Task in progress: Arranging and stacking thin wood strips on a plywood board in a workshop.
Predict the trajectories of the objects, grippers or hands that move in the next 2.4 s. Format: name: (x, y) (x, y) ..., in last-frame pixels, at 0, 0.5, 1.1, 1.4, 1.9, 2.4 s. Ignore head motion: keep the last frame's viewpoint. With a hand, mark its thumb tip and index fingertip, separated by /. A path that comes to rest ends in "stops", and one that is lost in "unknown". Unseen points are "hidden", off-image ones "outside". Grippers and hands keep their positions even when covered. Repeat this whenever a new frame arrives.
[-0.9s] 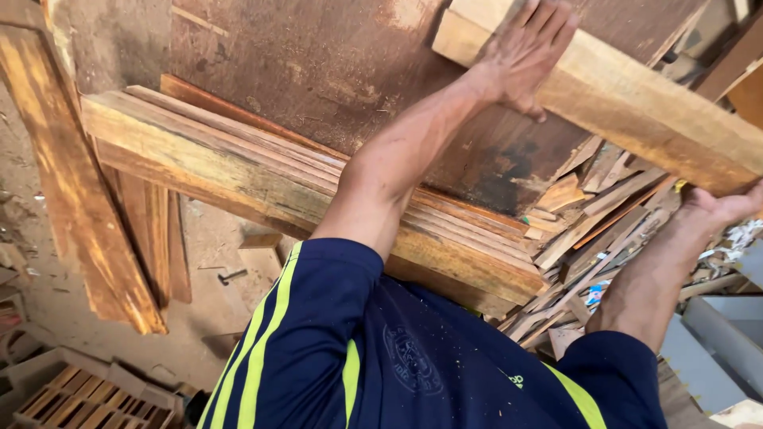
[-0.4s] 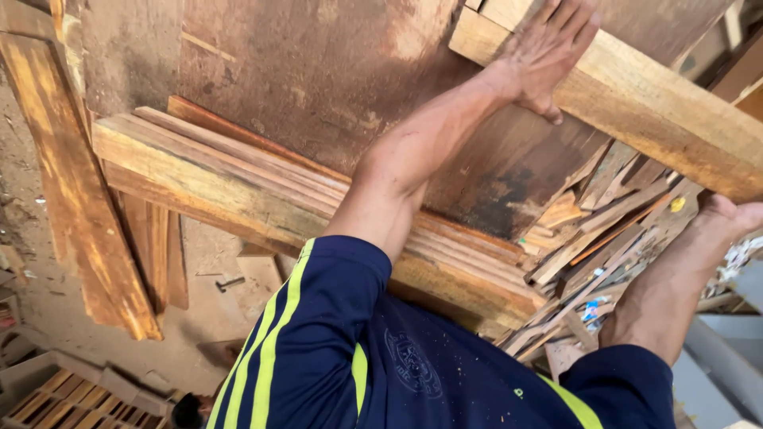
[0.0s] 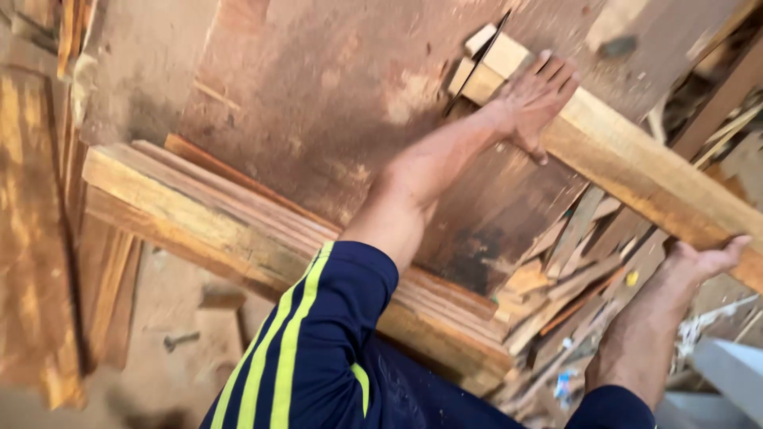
long wooden planks held together: (620, 161) (567, 237) (462, 189) (442, 168) (455, 191) (455, 191)
shorter pale yellow wood strip: (286, 244) (286, 244) (406, 256) (388, 189) (339, 104) (329, 116)
left hand: (539, 166)/(568, 75) (435, 210)/(439, 147) (203, 124)/(203, 48) (180, 77)/(174, 30) outside (118, 33)/(99, 29)
right hand: (755, 232)/(739, 212) (615, 261)/(585, 252) (491, 337)/(512, 288) (507, 281)/(527, 249) (409, 163)/(430, 132) (398, 165)/(418, 136)

